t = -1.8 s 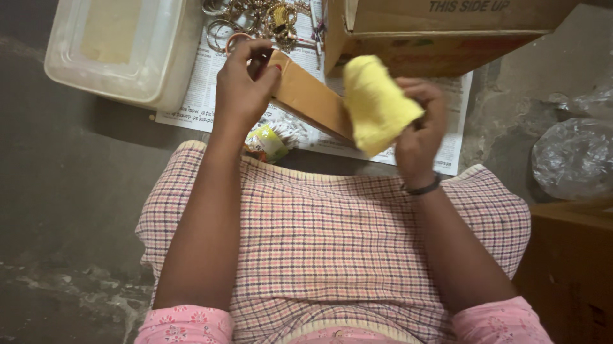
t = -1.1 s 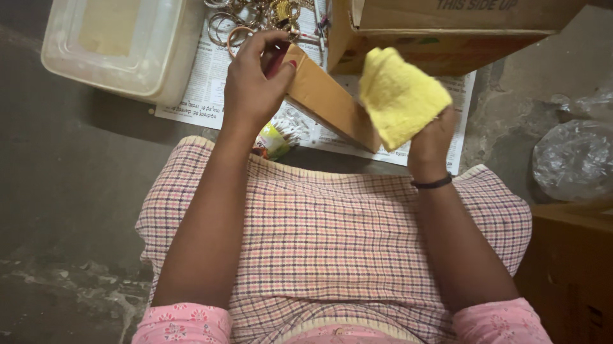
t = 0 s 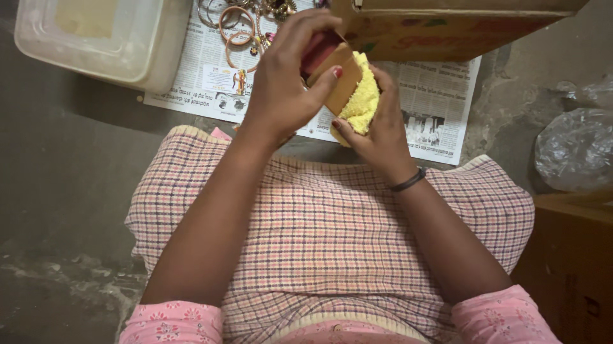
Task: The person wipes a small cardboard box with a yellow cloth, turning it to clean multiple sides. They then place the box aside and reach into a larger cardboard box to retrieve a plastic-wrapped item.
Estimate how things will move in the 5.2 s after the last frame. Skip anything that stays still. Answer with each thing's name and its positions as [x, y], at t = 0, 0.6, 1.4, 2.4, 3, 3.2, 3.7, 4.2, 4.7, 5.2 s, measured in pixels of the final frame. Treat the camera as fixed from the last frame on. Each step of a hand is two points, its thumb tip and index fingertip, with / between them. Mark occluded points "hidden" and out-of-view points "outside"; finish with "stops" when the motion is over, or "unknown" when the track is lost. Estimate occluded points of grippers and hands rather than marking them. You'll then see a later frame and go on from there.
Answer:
long narrow orange cardboard box: [337, 78] [331, 80] [329, 79] [329, 89] [320, 82] [319, 81] [336, 96] stops
yellow cloth: [360, 100] [357, 102] [371, 93] [358, 91] [343, 99] [343, 99] [371, 83] [360, 88] [359, 93] [358, 94]
left hand: [333, 70]/[335, 21] [322, 63]/[320, 17] [310, 57]/[293, 4] [316, 60]/[314, 15] [311, 57]/[311, 12] [311, 55]/[310, 12] [310, 59]/[312, 16] [306, 56]/[308, 13] stops
right hand: [335, 122]/[373, 69] [335, 125]/[365, 71] [373, 93]/[379, 68] [359, 114]/[355, 86] [329, 134]/[337, 86] [328, 132]/[340, 81] [384, 106]/[371, 70] [360, 118]/[354, 76] stops

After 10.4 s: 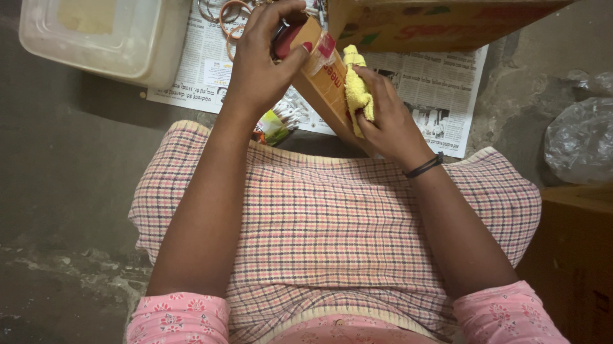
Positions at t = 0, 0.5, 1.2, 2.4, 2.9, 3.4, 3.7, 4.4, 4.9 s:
long narrow orange cardboard box: [328, 90] [327, 92] [330, 90] [323, 85] [315, 88] [314, 87] [305, 94] [321, 69] [352, 56]
yellow cloth: [356, 90] [355, 78] [365, 75] [352, 76] [348, 83] [345, 83] [336, 90] [374, 71] [470, 54]
left hand: [302, 48]/[300, 6] [303, 48]/[301, 6] [301, 49]/[301, 6] [301, 52]/[299, 7] [300, 55]/[283, 12] [298, 57]/[287, 20] [302, 63]/[274, 43] [284, 42]/[264, 30] [247, 25]/[237, 0]
right hand: [360, 114]/[357, 68] [373, 104]/[356, 77] [372, 105]/[363, 66] [369, 110]/[353, 69] [365, 118]/[349, 79] [353, 116]/[340, 76] [338, 125]/[334, 80] [387, 102]/[383, 63] [478, 70]/[488, 36]

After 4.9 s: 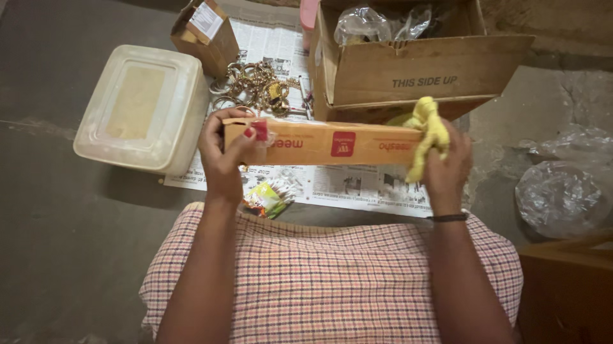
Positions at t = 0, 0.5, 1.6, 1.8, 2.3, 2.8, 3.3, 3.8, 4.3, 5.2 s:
long narrow orange cardboard box: [330, 143] [352, 146] [354, 140] [354, 141] [354, 140] [354, 139] [353, 139] [360, 137] [358, 138] [356, 141]
yellow cloth: [427, 134] [437, 119] [432, 123] [428, 125] [428, 125] [428, 124] [427, 124] [431, 125] [426, 148] [423, 157]
left hand: [248, 133]/[242, 116] [256, 132]/[257, 118] [276, 134]/[267, 107] [278, 135]/[269, 110] [279, 135]/[271, 110] [281, 133]/[272, 110] [280, 134]/[271, 110] [291, 144]/[274, 103] [295, 158]/[277, 109] [300, 158]/[279, 121]
right hand: [436, 145]/[437, 121] [494, 135]/[455, 111] [479, 140]/[449, 120] [464, 138]/[444, 123] [465, 140]/[441, 125] [468, 140]/[440, 125] [465, 141]/[438, 126] [471, 142]/[444, 127] [471, 139]/[444, 129] [465, 137]/[436, 128]

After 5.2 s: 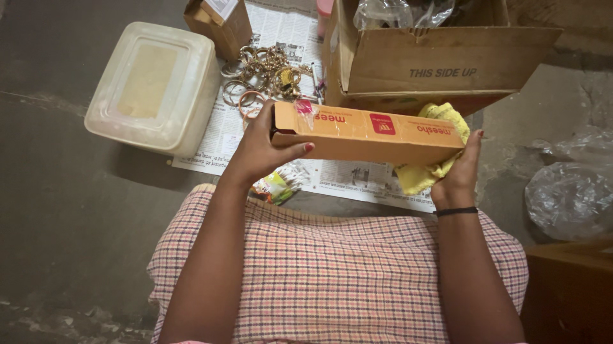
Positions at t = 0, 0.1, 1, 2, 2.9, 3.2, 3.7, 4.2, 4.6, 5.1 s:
long narrow orange cardboard box: [369, 133] [369, 132] [363, 129] [355, 127] [366, 149] [324, 109] [106, 71] [180, 81] [235, 118] [213, 120]
yellow cloth: [437, 153] [437, 157] [433, 161] [416, 120] [423, 132] [467, 116] [462, 122] [456, 123] stops
left hand: [311, 148]/[291, 109] [310, 147]/[292, 109] [305, 131]/[291, 102] [312, 130]/[297, 111] [354, 170]/[331, 125] [274, 125]/[240, 88] [72, 121]/[61, 131] [118, 106]/[105, 98] [201, 111]/[176, 93] [203, 108]/[161, 90]
right hand: [483, 134]/[451, 123] [483, 133]/[451, 122] [478, 132]/[451, 123] [381, 156]/[380, 142] [427, 135]/[431, 122] [488, 126]/[490, 112] [488, 126]/[486, 112] [481, 127]/[476, 115] [481, 125]/[477, 114] [477, 124]/[474, 110]

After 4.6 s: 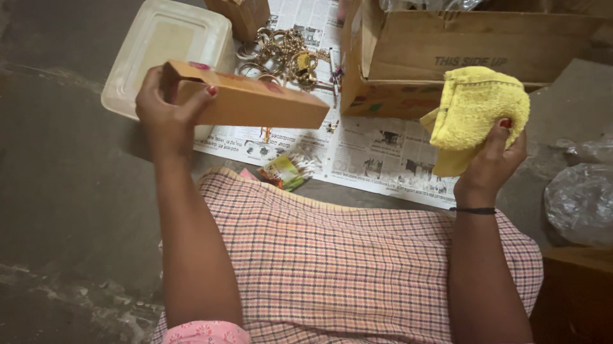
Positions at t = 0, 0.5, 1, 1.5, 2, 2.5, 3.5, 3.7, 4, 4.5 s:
long narrow orange cardboard box: [247, 99] [224, 101] [201, 95] [192, 95] [188, 89] [189, 81] stops
yellow cloth: [477, 115] [472, 115] [473, 116] [469, 114] [469, 113] [466, 113] [465, 114] [466, 113] [464, 114] [444, 120]
left hand: [212, 91]/[187, 70] [214, 87]/[171, 65] [192, 77]/[123, 52] [170, 64]/[110, 45] [167, 69]/[89, 59] [171, 65]/[114, 51] [169, 65]/[112, 49] [178, 73]/[109, 54] [145, 76]/[78, 66] [181, 80]/[160, 57]
right hand: [503, 120]/[498, 108] [498, 119]/[495, 104] [499, 117]/[495, 104] [493, 119]/[490, 106] [494, 117]/[490, 105] [494, 117]/[489, 105] [491, 118]/[487, 105] [492, 117]/[488, 105] [490, 117]/[486, 106] [480, 120]/[464, 116]

